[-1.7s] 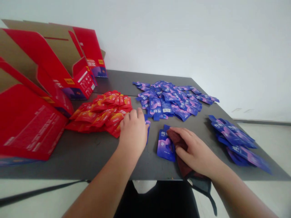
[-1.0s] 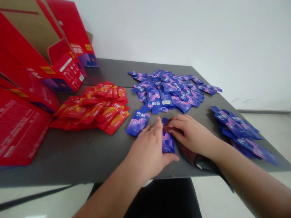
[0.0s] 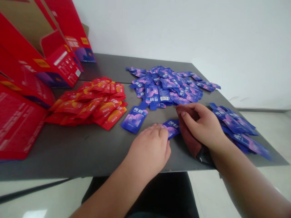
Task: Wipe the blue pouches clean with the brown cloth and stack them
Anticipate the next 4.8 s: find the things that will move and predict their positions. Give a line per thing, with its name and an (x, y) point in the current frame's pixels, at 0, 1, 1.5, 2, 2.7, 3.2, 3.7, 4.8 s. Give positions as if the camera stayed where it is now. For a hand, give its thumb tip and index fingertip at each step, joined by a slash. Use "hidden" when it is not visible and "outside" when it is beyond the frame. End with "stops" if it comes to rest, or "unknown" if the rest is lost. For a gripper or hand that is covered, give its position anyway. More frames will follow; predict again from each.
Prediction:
brown cloth: (190, 138) (180, 140) (179, 144) (181, 148) (179, 129) stops
blue pouch: (170, 130) (158, 135) (158, 137) (158, 138) (158, 122) (230, 119) (220, 117) (220, 117)
blue pouch: (135, 119) (135, 119) (135, 119) (135, 119) (135, 119) (138, 113) (139, 114) (149, 127)
left hand: (168, 143)/(172, 136) (165, 157)/(154, 116) (165, 158)/(152, 118) (165, 155)/(155, 118) (146, 123)/(148, 124) (146, 126)/(143, 113) (145, 127)/(143, 114) (158, 135)/(149, 120)
right hand: (182, 113)/(179, 109) (166, 121)/(159, 119) (163, 125)/(155, 126) (161, 128)/(155, 128) (186, 118)/(172, 117) (227, 111)/(230, 110) (171, 203)/(165, 202) outside/(174, 215)

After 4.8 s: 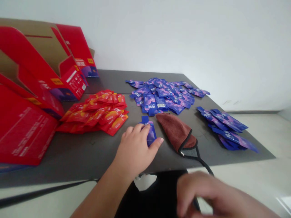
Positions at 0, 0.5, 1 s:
brown cloth: (176, 131) (173, 142) (171, 139)
blue pouch: (149, 131) (151, 136) (152, 138)
left hand: (157, 137)/(149, 125) (160, 153)/(146, 123) (161, 158)/(146, 122)
right hand: (181, 206)/(175, 203) (166, 128)/(157, 120) (164, 127)/(154, 127)

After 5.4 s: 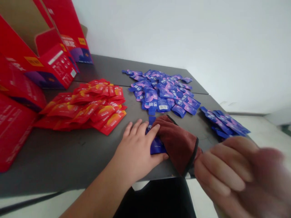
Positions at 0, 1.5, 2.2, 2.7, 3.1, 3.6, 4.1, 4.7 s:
brown cloth: (177, 144) (176, 144) (176, 151) (182, 166) (178, 152) (179, 145) stops
left hand: (166, 154)/(158, 126) (162, 156)/(149, 120) (160, 154)/(149, 120) (159, 155)/(149, 122) (161, 155)/(150, 122) (161, 154)/(152, 126) (158, 158)/(155, 130) (161, 159)/(154, 132)

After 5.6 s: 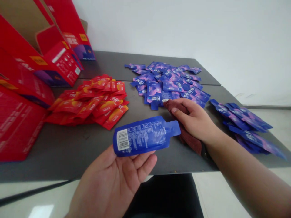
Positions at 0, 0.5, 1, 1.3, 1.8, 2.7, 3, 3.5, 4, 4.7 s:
brown cloth: (187, 136) (186, 134) (186, 135) (184, 136) (169, 150) (165, 149) (169, 141) (167, 150) (175, 133) (176, 139)
blue pouch: (145, 136) (146, 139) (153, 134) (152, 135) (151, 140) (149, 131) (151, 139) (149, 131) (152, 135) (145, 139)
left hand: (121, 137)/(139, 127) (138, 148)/(147, 135) (153, 143)/(147, 119) (158, 152)/(142, 117) (157, 158)/(142, 118) (154, 149)/(142, 117) (154, 150)/(143, 116) (158, 162)/(144, 119) (164, 158)/(160, 137) (145, 157)/(135, 112)
right hand: (171, 109)/(167, 103) (172, 109)/(168, 104) (172, 109)/(166, 104) (169, 115)/(166, 103) (152, 139)/(144, 144) (154, 145)/(147, 149) (153, 130)/(147, 131) (158, 148)/(149, 151) (159, 114)/(157, 112) (160, 127)/(156, 118)

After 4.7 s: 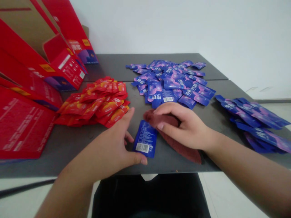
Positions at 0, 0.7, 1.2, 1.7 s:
brown cloth: (175, 138) (170, 137) (161, 143) (161, 140)
left hand: (146, 156)/(135, 112) (148, 147)/(141, 117) (145, 147)/(140, 115) (145, 149)/(140, 117)
right hand: (159, 126)/(155, 117) (155, 118)/(151, 117) (148, 136)/(142, 138) (152, 139)/(143, 138)

